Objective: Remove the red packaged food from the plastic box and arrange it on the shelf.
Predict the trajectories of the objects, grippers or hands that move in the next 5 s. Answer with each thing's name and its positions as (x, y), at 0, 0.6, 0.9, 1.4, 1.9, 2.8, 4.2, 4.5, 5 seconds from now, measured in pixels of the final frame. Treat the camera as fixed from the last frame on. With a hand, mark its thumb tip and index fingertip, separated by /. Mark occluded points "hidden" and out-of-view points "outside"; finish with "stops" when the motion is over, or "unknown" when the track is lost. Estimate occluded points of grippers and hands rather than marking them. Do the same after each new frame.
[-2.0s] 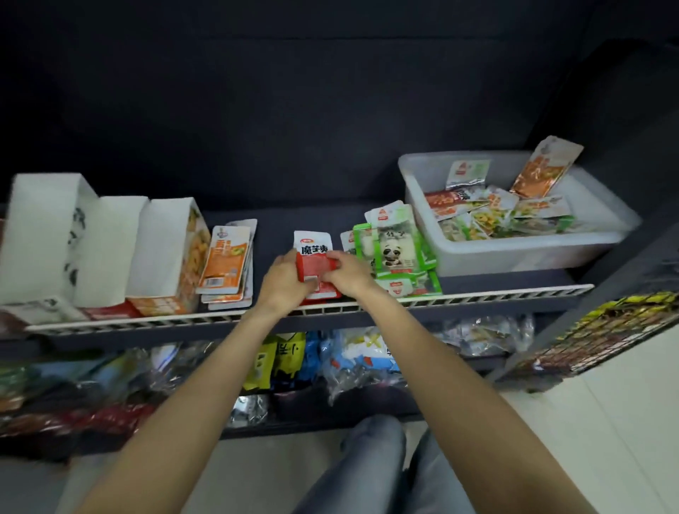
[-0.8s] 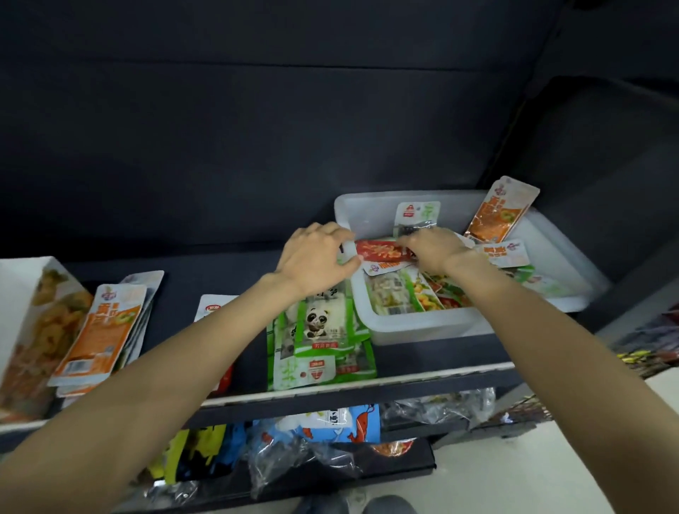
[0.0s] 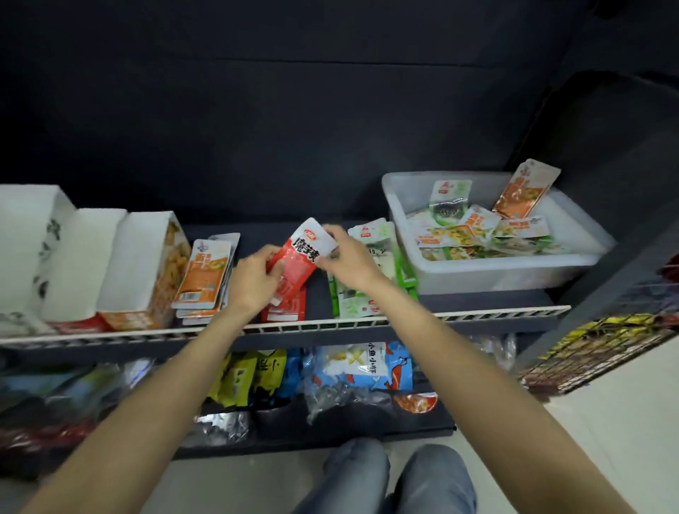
red and white snack packet: (298, 258) (275, 280) stops
orange and white snack packet: (446, 235) (446, 235) (446, 235) (438, 236) (400, 204) (200, 265) (205, 292) stops
orange and white snack packet: (477, 224) (477, 224) (477, 224) (477, 224) (477, 224) (477, 224) (444, 166) (337, 213) (206, 266)
left hand: (283, 261)/(285, 253) (289, 250)/(295, 238) (431, 210)/(440, 201) (447, 243)/(448, 219) (392, 204)/(391, 188) (227, 272)/(224, 263) (408, 219)/(393, 205) (320, 232)/(327, 227) (209, 285)/(205, 268)
right hand: (316, 262)/(320, 232) (312, 261)/(306, 247) (457, 222)/(448, 219) (462, 238)/(456, 222) (405, 214)/(413, 190) (249, 256)/(243, 254) (457, 175)/(458, 166) (345, 217)/(352, 207) (225, 268)/(221, 266)

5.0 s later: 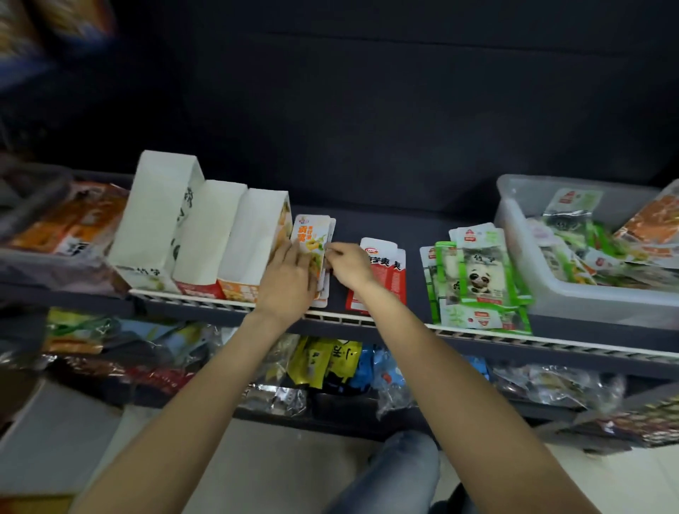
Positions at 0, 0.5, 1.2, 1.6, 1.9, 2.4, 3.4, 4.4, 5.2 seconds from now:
green panda snack packet: (570, 213) (570, 213) (564, 210) (631, 173) (525, 214) (495, 270) (505, 292) hidden hidden
green panda snack packet: (561, 255) (561, 255) (561, 255) (561, 255) (561, 255) (561, 255) (538, 249) (479, 263) (484, 281)
left hand: (313, 268)/(308, 251) (478, 238)/(485, 228) (535, 228)/(521, 198) (543, 228)/(525, 203) (512, 233)/(502, 217) (482, 290)/(479, 270) (553, 267)/(536, 228) (472, 282)/(454, 275) (558, 251)/(565, 226)
right hand: (328, 254)/(321, 251) (512, 236)/(496, 230) (563, 231)/(569, 230) (653, 174)/(642, 177) (541, 215)/(554, 197) (499, 303)/(499, 268) (534, 266)/(548, 237) (475, 298)/(480, 276) (545, 271)/(566, 267)

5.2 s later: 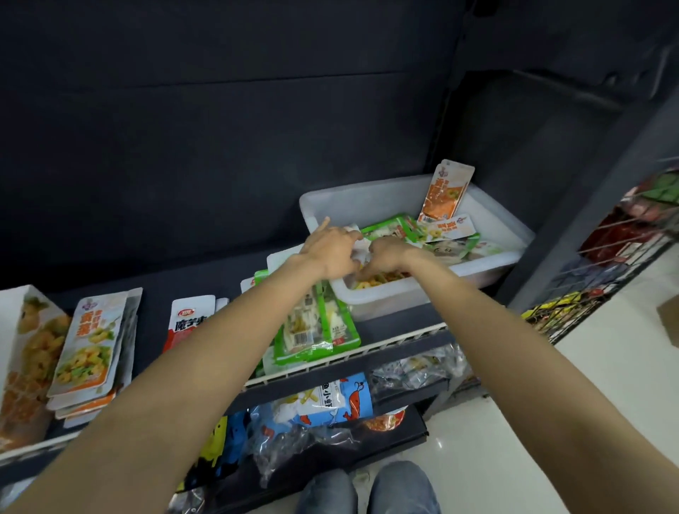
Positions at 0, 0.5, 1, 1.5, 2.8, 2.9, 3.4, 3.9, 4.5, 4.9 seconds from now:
orange and white snack packet: (371, 267) (373, 211) (173, 317) (66, 365) (72, 372) stops
orange and white snack packet: hidden (357, 266) (357, 266) (357, 266) (361, 230) (351, 204) (176, 289) (122, 290) (129, 288) (129, 288)
left hand: (358, 257)/(361, 230) (364, 226)/(358, 207) (168, 327)/(148, 298) (82, 399)/(89, 366) (338, 260)/(334, 237) (325, 249)/(321, 227) (142, 317)/(129, 297) (112, 347)/(96, 321) (280, 270)/(287, 261) (342, 247)/(341, 229)
right hand: (357, 277)/(375, 267) (374, 217)/(370, 210) (185, 328)/(214, 278) (115, 357)/(116, 352) (371, 234)/(372, 232) (363, 209)/(363, 208) (164, 315)/(180, 291) (126, 308)/(139, 297) (343, 248)/(331, 244) (353, 267)/(364, 238)

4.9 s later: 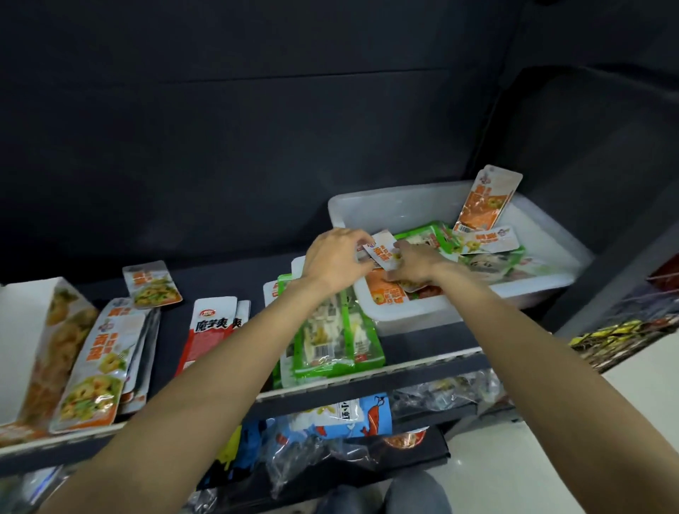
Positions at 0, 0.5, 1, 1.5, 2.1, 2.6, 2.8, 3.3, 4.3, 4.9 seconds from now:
orange and white snack packet: (390, 256) (396, 218) (202, 308) (123, 308) (114, 322) stops
orange and white snack packet: (384, 286) (384, 286) (384, 286) hidden hidden (382, 285) (383, 283) (395, 229) (161, 282) (158, 281)
left hand: (371, 256)/(371, 236) (373, 238)/(366, 235) (175, 328)/(168, 305) (130, 334)/(139, 308) (246, 276)/(258, 268) (379, 242)/(388, 232) (375, 238)/(383, 227) (388, 226)/(382, 205) (139, 322)/(119, 297) (150, 309)/(150, 292)
right hand: (381, 276)/(395, 246) (412, 220)/(409, 199) (210, 328)/(222, 296) (140, 320)/(146, 301) (294, 264)/(281, 259) (380, 282)/(388, 269) (381, 277)/(392, 269) (409, 218)/(408, 218) (153, 292)/(159, 300) (163, 293)/(154, 284)

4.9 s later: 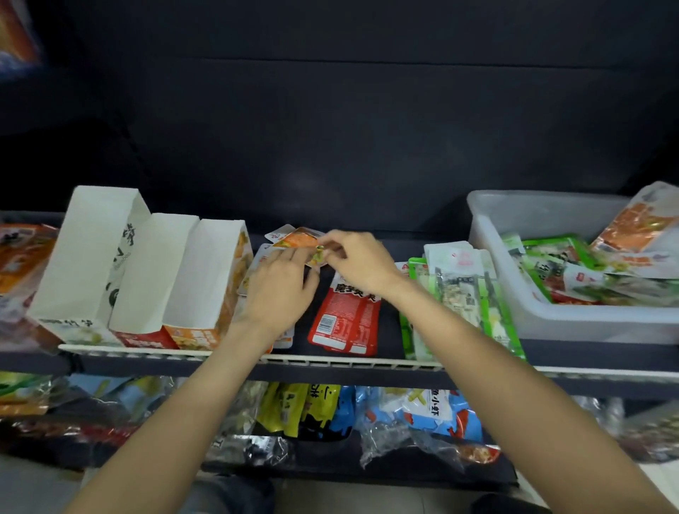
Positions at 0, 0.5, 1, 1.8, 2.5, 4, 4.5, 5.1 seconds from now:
orange and white snack packet: (540, 286) (540, 286) (526, 276) (296, 278) (266, 285) (258, 284) stops
green panda snack packet: hidden (615, 249) (615, 249) hidden hidden (571, 195) (457, 287) (461, 299)
left hand: (315, 261)/(312, 247) (512, 258)/(512, 236) (517, 258)/(510, 236) (278, 278)/(273, 259) (286, 291)/(276, 270) (540, 209)/(505, 194) (448, 279)/(458, 274) (445, 261)/(448, 247)
right hand: (326, 249)/(315, 241) (564, 256)/(551, 249) (522, 268)/(529, 269) (308, 275)/(315, 248) (290, 286)/(283, 269) (575, 196)/(568, 209) (465, 288)/(454, 259) (474, 301)/(459, 268)

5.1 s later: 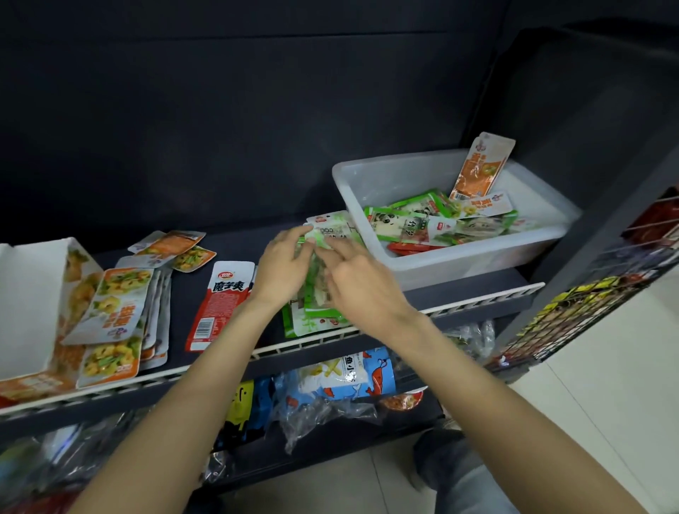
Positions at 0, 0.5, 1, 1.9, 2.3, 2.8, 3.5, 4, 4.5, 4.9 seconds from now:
green panda snack packet: (329, 270) (331, 286) (331, 286) (331, 286) (331, 286) (331, 286) (331, 286) hidden hidden hidden
green panda snack packet: (408, 226) (407, 224) (410, 225) (320, 249) (334, 249) (334, 249) (334, 249) hidden hidden hidden
green panda snack packet: (420, 205) (420, 205) (420, 205) (420, 205) (420, 205) (399, 214) (331, 183) (326, 253) (336, 257) (336, 257)
green panda snack packet: hidden hidden hidden hidden hidden hidden (416, 206) (416, 206) (416, 206) (434, 200)
left hand: (309, 237)/(313, 223) (381, 230)/(363, 195) (381, 231)/(362, 197) (304, 245)/(308, 241) (328, 203)/(334, 191) (369, 218)/(358, 192) (320, 212)/(305, 185) (307, 239)/(306, 230) (418, 192)/(419, 165) (430, 218)/(421, 202)
right hand: (334, 271)/(318, 241) (394, 229)/(388, 200) (409, 215)/(423, 223) (307, 261)/(313, 243) (355, 200)/(348, 199) (396, 233)/(388, 199) (330, 186)/(360, 139) (344, 259)/(326, 242) (442, 200)/(449, 195) (446, 203)/(448, 205)

